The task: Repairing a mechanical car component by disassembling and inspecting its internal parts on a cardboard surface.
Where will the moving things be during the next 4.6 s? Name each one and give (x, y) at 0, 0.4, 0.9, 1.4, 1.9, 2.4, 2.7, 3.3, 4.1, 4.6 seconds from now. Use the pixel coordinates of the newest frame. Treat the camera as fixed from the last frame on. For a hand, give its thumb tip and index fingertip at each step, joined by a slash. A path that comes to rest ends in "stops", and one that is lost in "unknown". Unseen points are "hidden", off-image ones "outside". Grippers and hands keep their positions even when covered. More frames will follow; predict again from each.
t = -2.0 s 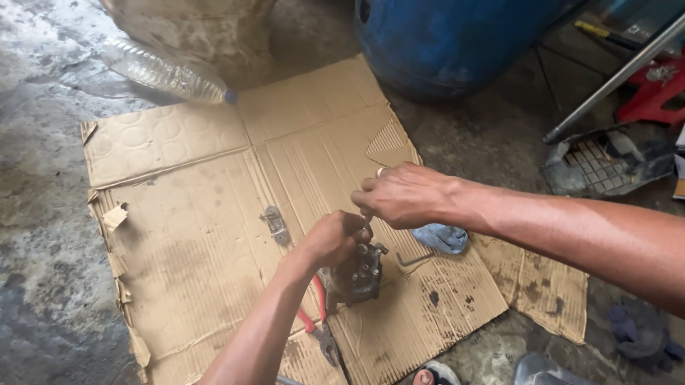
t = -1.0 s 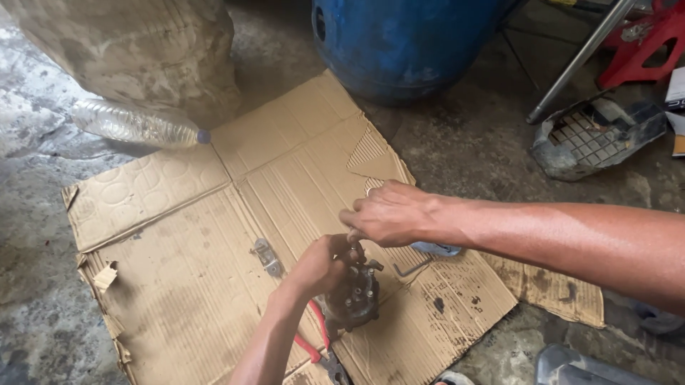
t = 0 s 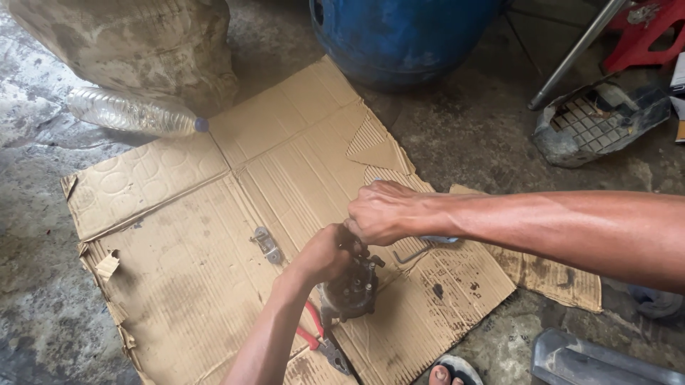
dark metal motor housing: (349, 286) (353, 295) (353, 302) (355, 307) (358, 294) (359, 290) (361, 284) (358, 283) stops
left hand: (344, 255)/(360, 250) (366, 252)/(369, 250) (380, 275)/(373, 265) (381, 272)/(378, 261) (382, 255)/(379, 245) (374, 248)/(373, 239) (365, 271)/(358, 239) (356, 317)/(349, 241) stops
right hand: (351, 222)/(374, 224) (359, 234)/(383, 227) (382, 262)/(386, 251) (379, 259)/(374, 248) (368, 232)/(375, 231) (364, 238)/(352, 225) (361, 238)/(360, 223) (363, 243)/(362, 230) (360, 242)/(361, 229) (357, 236)/(357, 228)

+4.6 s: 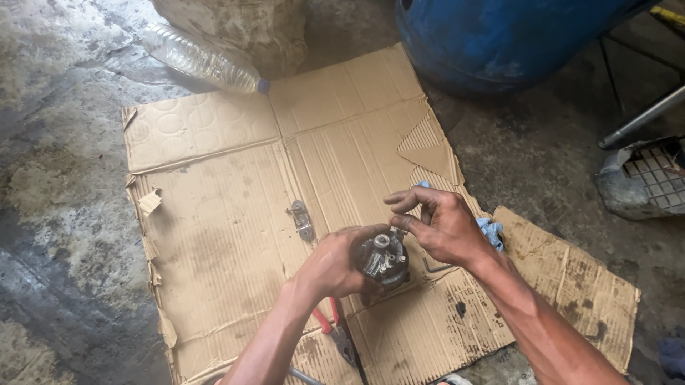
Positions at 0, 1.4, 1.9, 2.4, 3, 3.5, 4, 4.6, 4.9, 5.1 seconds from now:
right hand: (392, 221)/(395, 214) (380, 232)/(385, 222) (392, 226)/(393, 217) (391, 223)/(396, 214) (393, 228)/(396, 223) (395, 228)/(396, 223) (392, 232)/(393, 224) (396, 228)/(395, 216) (393, 226)/(394, 218) (389, 222)/(398, 216)

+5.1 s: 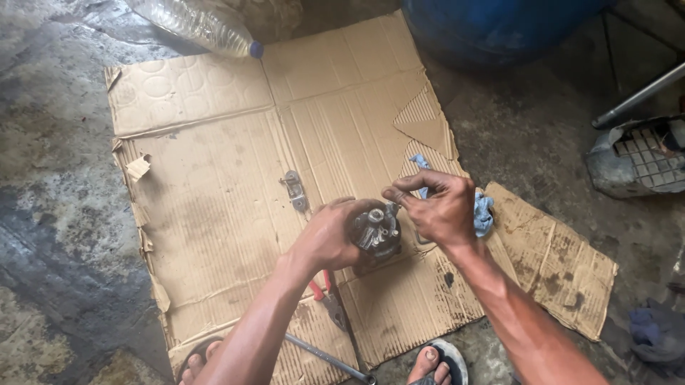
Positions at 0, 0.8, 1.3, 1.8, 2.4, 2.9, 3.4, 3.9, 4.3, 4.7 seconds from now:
dark metal motor housing: (376, 234) (373, 231) (374, 231) (373, 231) (367, 235) (370, 224) (372, 200) stops
left hand: (369, 260)/(380, 204) (366, 262)/(377, 203) (365, 263)/(377, 205) (366, 261)/(378, 203) (369, 255)/(371, 189) (370, 244)/(370, 188) (370, 220)/(366, 161) (365, 219)/(365, 161) (363, 219)/(359, 171) (366, 220)/(365, 185)
right hand: (388, 190)/(398, 184) (390, 192)/(390, 183) (390, 192)/(393, 186) (387, 189)/(393, 181) (360, 213)/(358, 204) (362, 201)/(359, 192) (370, 177)/(370, 161) (366, 170)/(366, 162) (354, 166)/(354, 160) (344, 164)/(344, 151)

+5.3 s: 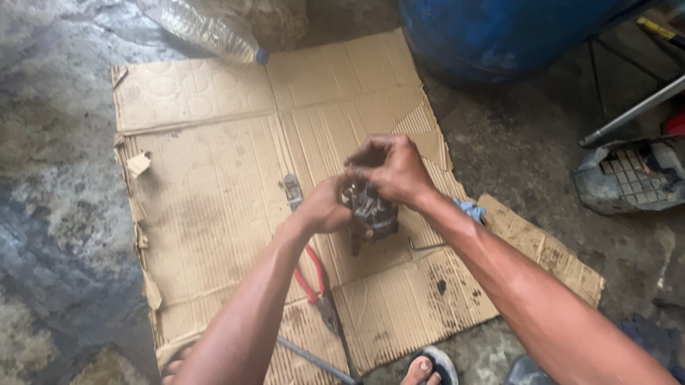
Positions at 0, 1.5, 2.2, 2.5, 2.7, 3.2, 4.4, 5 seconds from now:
left hand: (365, 230)/(362, 176) (367, 221)/(364, 186) (366, 224)/(360, 185) (366, 222)/(363, 190) (366, 222)/(366, 192) (365, 222)/(358, 188) (366, 224)/(364, 183) (363, 225)/(361, 183)

